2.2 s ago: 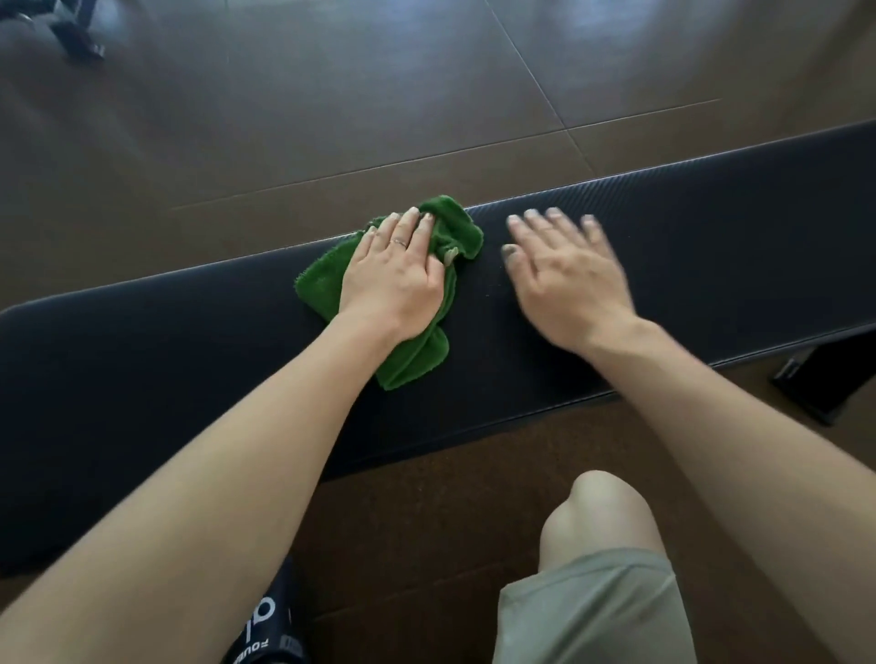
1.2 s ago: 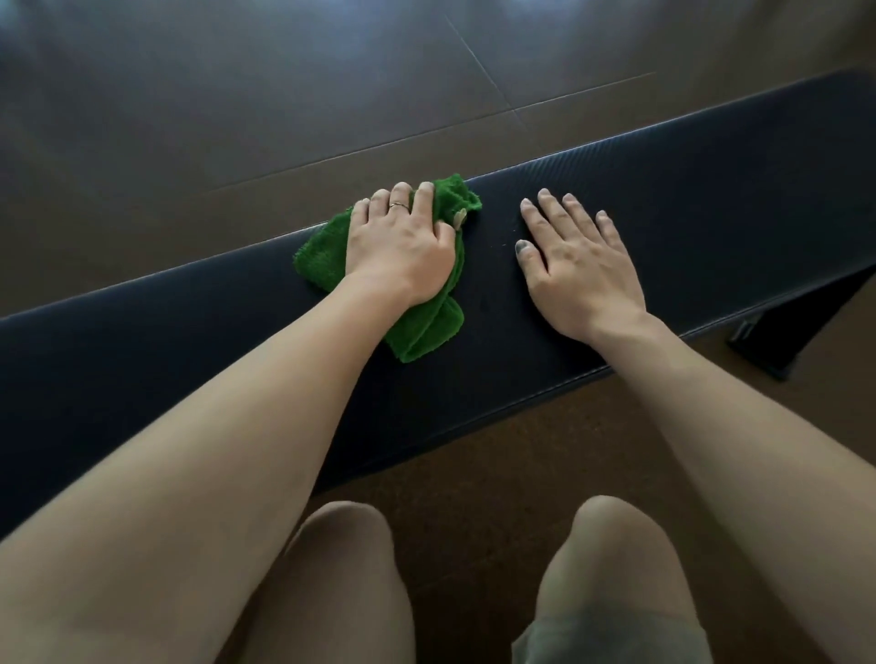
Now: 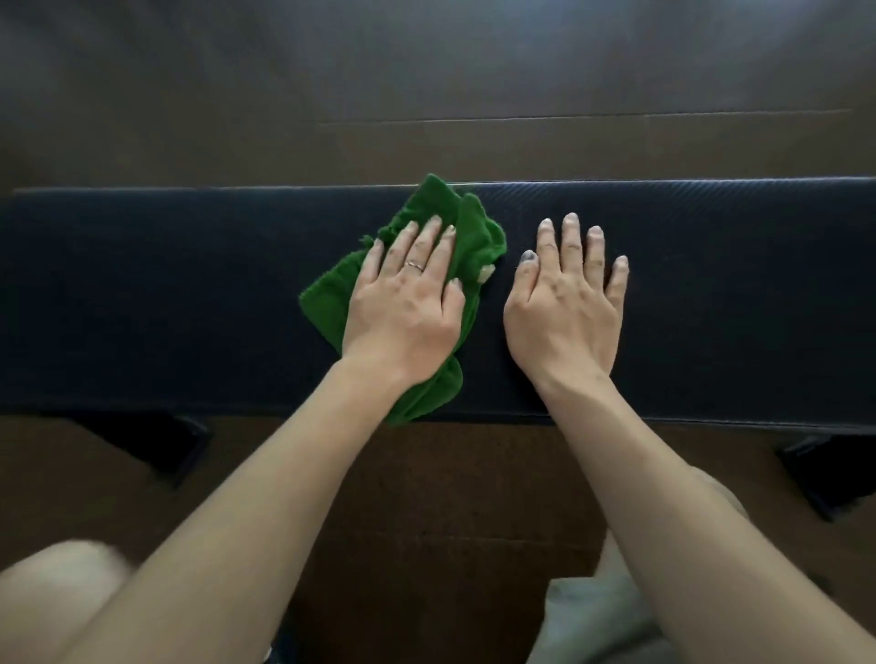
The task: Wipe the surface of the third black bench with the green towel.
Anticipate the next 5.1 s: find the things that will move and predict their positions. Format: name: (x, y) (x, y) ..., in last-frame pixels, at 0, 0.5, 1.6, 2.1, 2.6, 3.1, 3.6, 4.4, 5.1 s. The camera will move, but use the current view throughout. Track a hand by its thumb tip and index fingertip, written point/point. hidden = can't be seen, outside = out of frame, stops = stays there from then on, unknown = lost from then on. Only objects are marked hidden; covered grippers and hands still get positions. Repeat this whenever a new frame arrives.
green towel: (408, 294) (320, 367) (549, 320) (562, 280) (583, 233) (558, 277) (577, 366) (577, 306) (686, 276)
left hand: (454, 277)/(444, 225) (325, 340)/(313, 309) (589, 297)/(579, 238) (617, 250)/(588, 197) (630, 189)/(601, 180) (597, 246)/(587, 197) (632, 361)/(597, 299) (619, 277)/(597, 221) (755, 240)/(725, 178)
right hand: (536, 256)/(555, 216) (534, 257)/(554, 220) (655, 250)/(650, 201) (726, 236)/(729, 188) (729, 231)/(731, 186) (732, 231)/(731, 186) (738, 237)/(736, 190) (792, 240)/(781, 199) (856, 270)/(847, 219)

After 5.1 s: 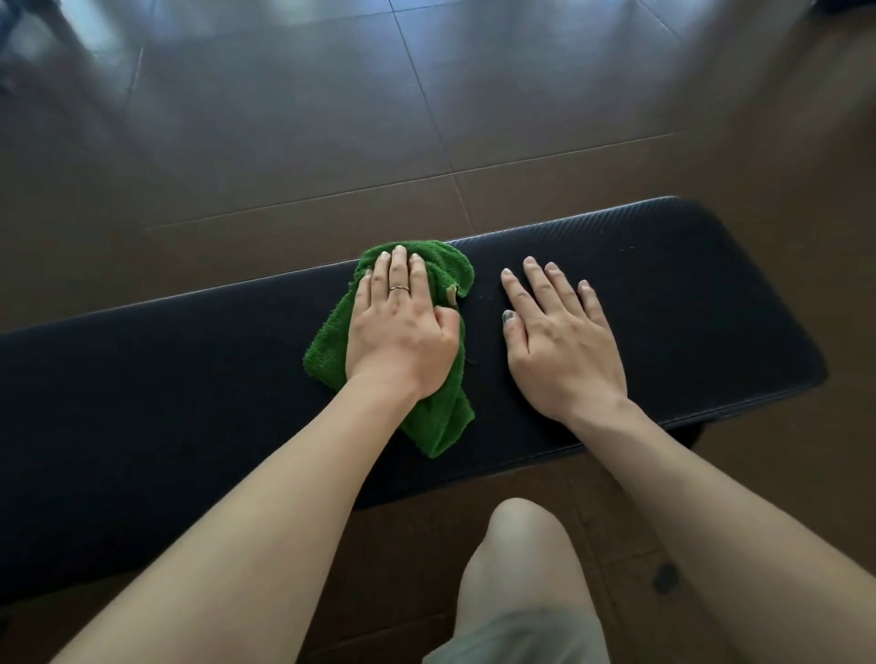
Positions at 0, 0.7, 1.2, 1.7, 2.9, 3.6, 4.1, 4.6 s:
green towel: (397, 340) (407, 334) (402, 331) (402, 331) (499, 392) (441, 427) (564, 371) (599, 297)
left hand: (438, 298)/(408, 247) (434, 302)/(409, 251) (438, 297)/(416, 246) (435, 279)/(411, 235) (553, 368)/(513, 313) (481, 421)/(448, 383) (600, 344)/(580, 290) (656, 257)/(632, 212)
right hand: (513, 311)/(510, 265) (514, 309)/(510, 265) (511, 303)/(511, 258) (525, 265)/(517, 225) (543, 251)/(528, 226) (568, 278)/(551, 244) (680, 261)/(677, 223) (718, 252)/(712, 217)

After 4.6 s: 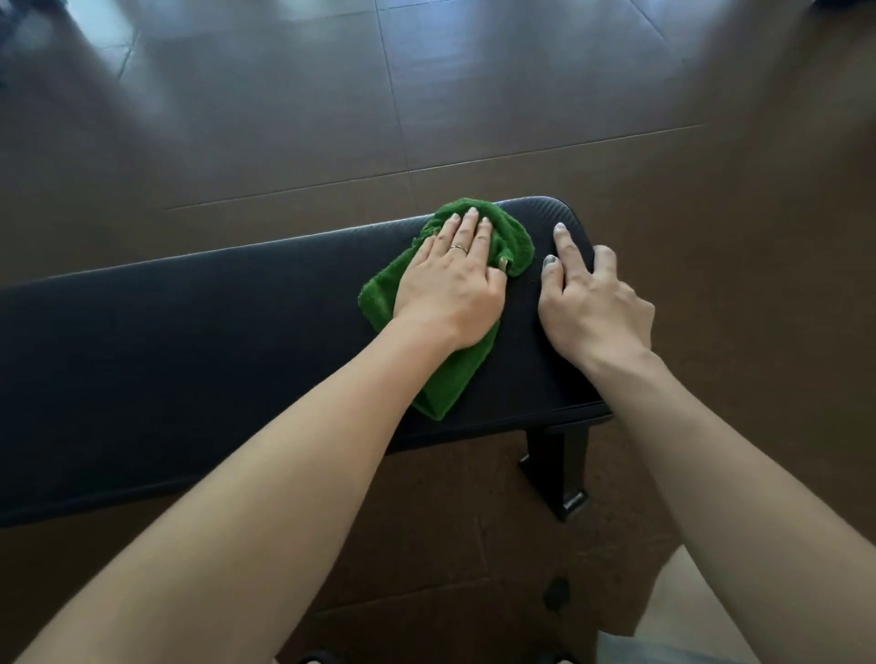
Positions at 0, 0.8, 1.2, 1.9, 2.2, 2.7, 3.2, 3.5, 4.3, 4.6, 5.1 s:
green towel: (446, 298) (456, 299) (494, 276) (518, 275) (445, 280) (417, 281) (520, 267) (530, 362) (549, 354) (554, 358) (515, 385)
left hand: (495, 260)/(483, 213) (510, 271)/(501, 220) (540, 242)/(546, 199) (574, 238)/(582, 200) (475, 245)/(485, 207) (461, 241)/(444, 206) (579, 233)/(583, 198) (604, 352)/(616, 297) (623, 365)/(632, 320) (642, 351)/(638, 335) (533, 405)/(588, 371)
right hand: (555, 256)/(564, 220) (582, 241)/(576, 220) (603, 234)/(593, 231) (626, 261)/(589, 279) (613, 262)/(599, 268) (621, 271)/(596, 291) (635, 263)/(585, 293) (639, 280)/(579, 307) (661, 315)/(588, 309) (676, 340)/(605, 326) (651, 347)/(595, 336)

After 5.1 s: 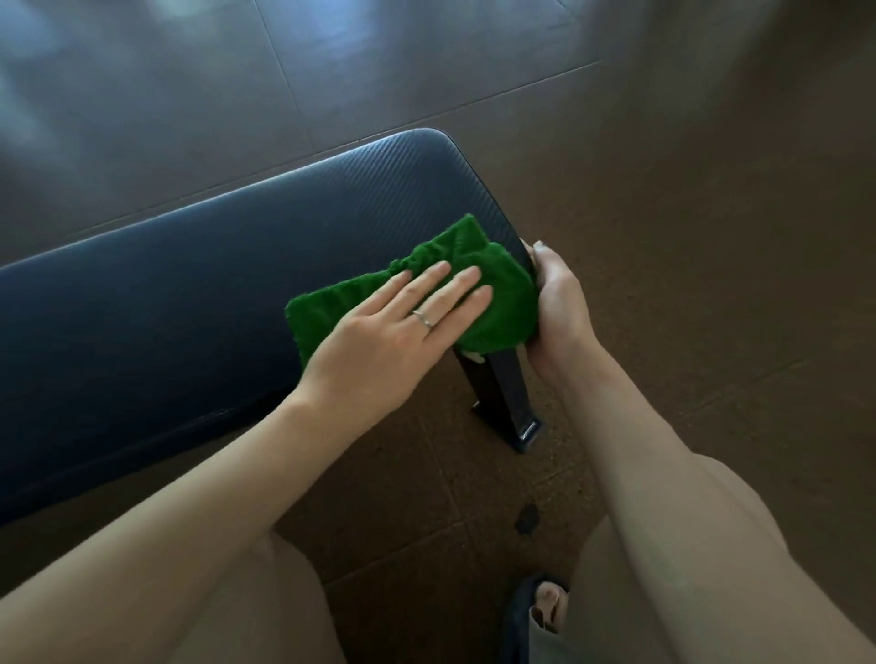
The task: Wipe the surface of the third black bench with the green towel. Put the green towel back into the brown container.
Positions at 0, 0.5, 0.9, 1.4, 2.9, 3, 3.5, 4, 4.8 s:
green towel: (411, 304) (348, 320) (416, 243) (339, 215) hidden hidden hidden hidden hidden
left hand: (433, 321)/(474, 274) (407, 333)/(399, 277) (476, 197)/(479, 158) (367, 151)/(363, 134) unknown
right hand: (538, 248)/(489, 252) (525, 238)/(483, 254) (508, 187)/(486, 220) (499, 179)/(488, 200) unknown

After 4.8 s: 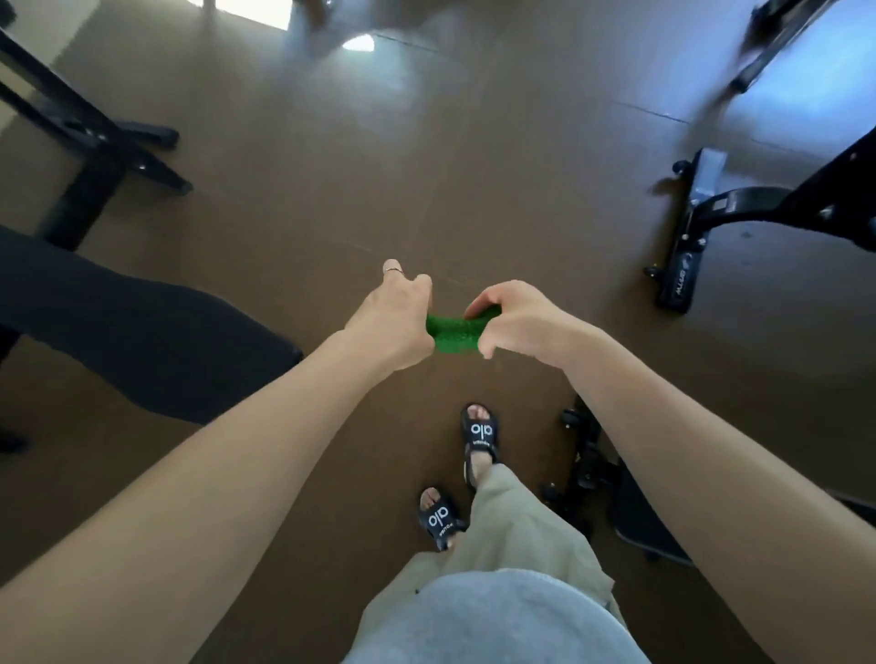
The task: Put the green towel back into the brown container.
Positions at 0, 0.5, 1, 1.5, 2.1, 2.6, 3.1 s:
green towel: (457, 331) (550, 137) outside outside outside outside outside
left hand: (406, 329)/(415, 310) (526, 108)/(521, 107) outside outside outside outside outside
right hand: (487, 353)/(467, 327) (568, 141)/(568, 143) outside outside outside outside outside

